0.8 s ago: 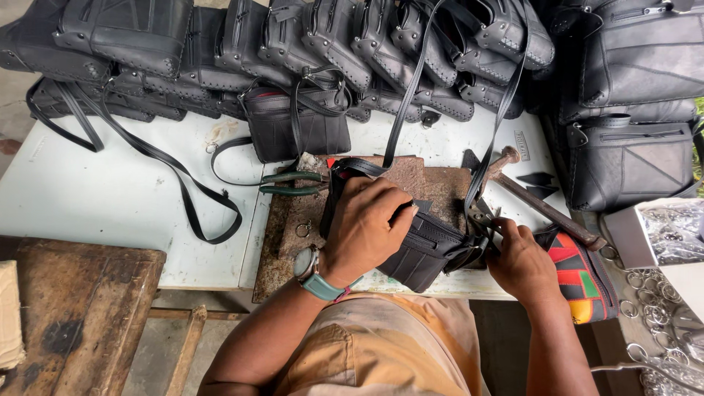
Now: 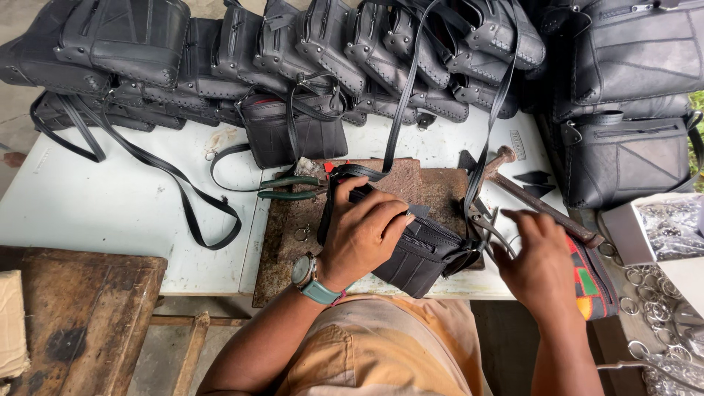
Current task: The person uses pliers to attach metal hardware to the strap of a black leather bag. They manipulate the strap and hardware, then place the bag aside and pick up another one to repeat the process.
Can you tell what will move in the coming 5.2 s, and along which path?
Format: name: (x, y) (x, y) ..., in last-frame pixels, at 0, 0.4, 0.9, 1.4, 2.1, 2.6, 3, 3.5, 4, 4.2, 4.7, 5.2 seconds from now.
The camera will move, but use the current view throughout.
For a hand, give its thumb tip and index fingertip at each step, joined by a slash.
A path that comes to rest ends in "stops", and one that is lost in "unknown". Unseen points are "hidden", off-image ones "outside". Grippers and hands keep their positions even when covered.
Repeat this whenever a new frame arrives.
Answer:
black leather bag with shoulder strap: (405, 244) (402, 246) (404, 250) (397, 256) (395, 258) (396, 258) (397, 258) (353, 220) (317, 195) (302, 204) (337, 213) (333, 191)
left hand: (409, 217)/(404, 211) (408, 208)/(407, 194) (415, 213)/(421, 195) (412, 215)/(411, 196) (397, 225)/(380, 194) (382, 244)/(364, 206) (379, 246)/(362, 201) (350, 205)/(340, 146) (309, 165)/(313, 129) (289, 164)/(297, 128) (333, 159)/(329, 123) (357, 227)/(332, 176)
right hand: (489, 244)/(502, 214) (415, 217)/(422, 198) (417, 211)/(425, 197) (421, 205)/(411, 211) (417, 215)/(413, 217) (433, 220)/(416, 229) (429, 223)/(413, 230) (412, 224)/(400, 203) (418, 222)/(412, 214) (435, 227)/(420, 218) (434, 182)/(438, 167) (387, 173)/(392, 150)

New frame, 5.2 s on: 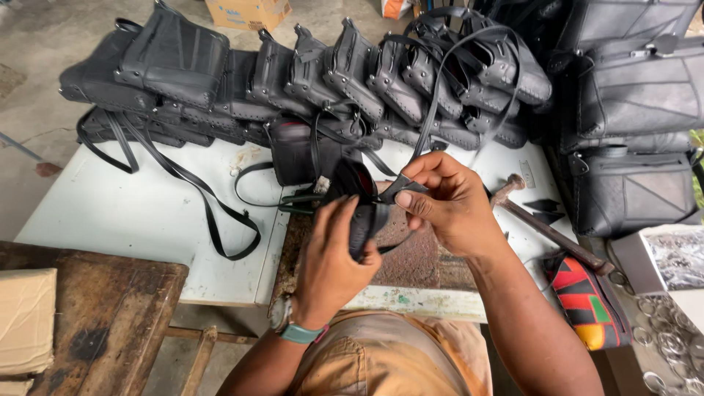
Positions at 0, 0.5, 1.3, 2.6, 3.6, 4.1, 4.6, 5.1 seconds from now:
black leather bag with shoulder strap: (354, 207) (337, 209) (364, 238) (394, 178) (226, 117) (279, 195) (216, 57) (223, 60)
left hand: (374, 242)/(353, 192) (336, 250)/(321, 212) (374, 307)/(362, 267) (382, 168)/(365, 119) (195, 89)/(164, 58) (267, 153)/(276, 103) (199, 29)/(140, 45) (203, 81)/(180, 82)
right hand: (405, 192)/(410, 171) (363, 166)/(356, 144) (377, 147)/(381, 140) (450, 144)/(446, 98) (660, 139)/(675, 114) (622, 157)/(638, 132) (541, 208)/(538, 179) (459, 264)/(452, 246)

